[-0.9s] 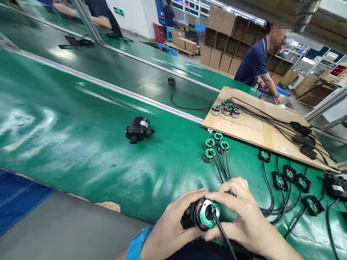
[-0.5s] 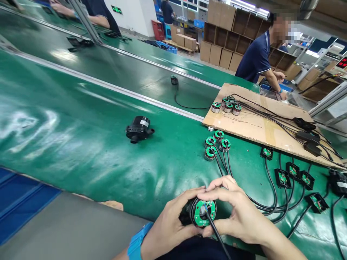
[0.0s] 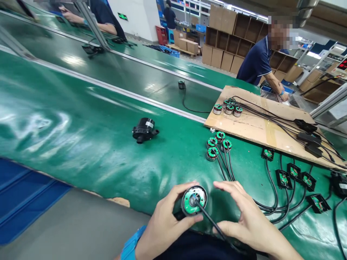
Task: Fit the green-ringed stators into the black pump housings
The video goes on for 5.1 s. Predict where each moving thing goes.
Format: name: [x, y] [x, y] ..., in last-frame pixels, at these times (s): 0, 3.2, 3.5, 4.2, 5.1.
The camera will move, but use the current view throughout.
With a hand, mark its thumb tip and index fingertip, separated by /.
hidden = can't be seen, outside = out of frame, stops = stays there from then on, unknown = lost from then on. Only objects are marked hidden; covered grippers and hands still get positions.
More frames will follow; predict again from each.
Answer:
black pump housing: [185, 203] hidden [280, 196] [332, 177] [324, 176]
right hand: [214, 232]/[212, 188] outside [309, 207]/[326, 207] [346, 240]/[346, 231] [318, 178]/[326, 174]

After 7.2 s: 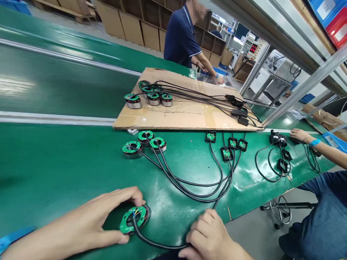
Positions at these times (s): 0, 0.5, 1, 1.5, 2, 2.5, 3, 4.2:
black pump housing: outside outside outside [109, 235] [127, 247] outside outside outside
green-ringed stator with cable: [135, 219] [147, 223] [151, 222] [143, 227] [155, 223] outside outside [125, 254]
left hand: [122, 225]/[139, 205] [98, 188]/[96, 171] [40, 178]/[10, 161] [122, 245]/[114, 211] outside/[134, 218] outside/[143, 222] outside/[144, 227] outside/[136, 226]

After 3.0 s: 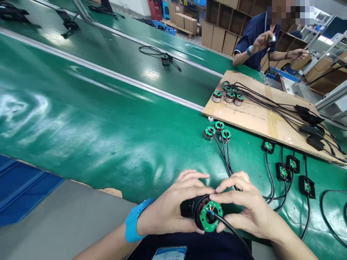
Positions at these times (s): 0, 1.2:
black pump housing: [194, 208] [203, 204]
green-ringed stator with cable: [210, 215] [212, 206]
left hand: [205, 234]/[216, 195] [206, 219]/[213, 191]
right hand: [214, 231]/[209, 201] [200, 234]/[209, 192]

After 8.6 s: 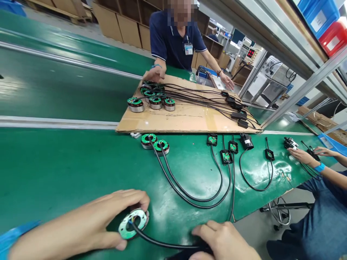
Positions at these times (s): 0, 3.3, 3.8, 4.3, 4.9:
green-ringed stator with cable: hidden hidden hidden [167, 199] [145, 219]
black pump housing: hidden hidden hidden [110, 185] [121, 225]

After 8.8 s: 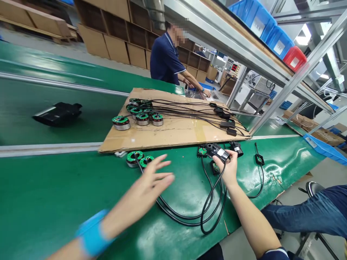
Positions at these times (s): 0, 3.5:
black pump housing: [57, 114] [11, 173]
left hand: [170, 177]/[165, 157] outside
right hand: [212, 158]/[224, 153] [189, 191]/[186, 186]

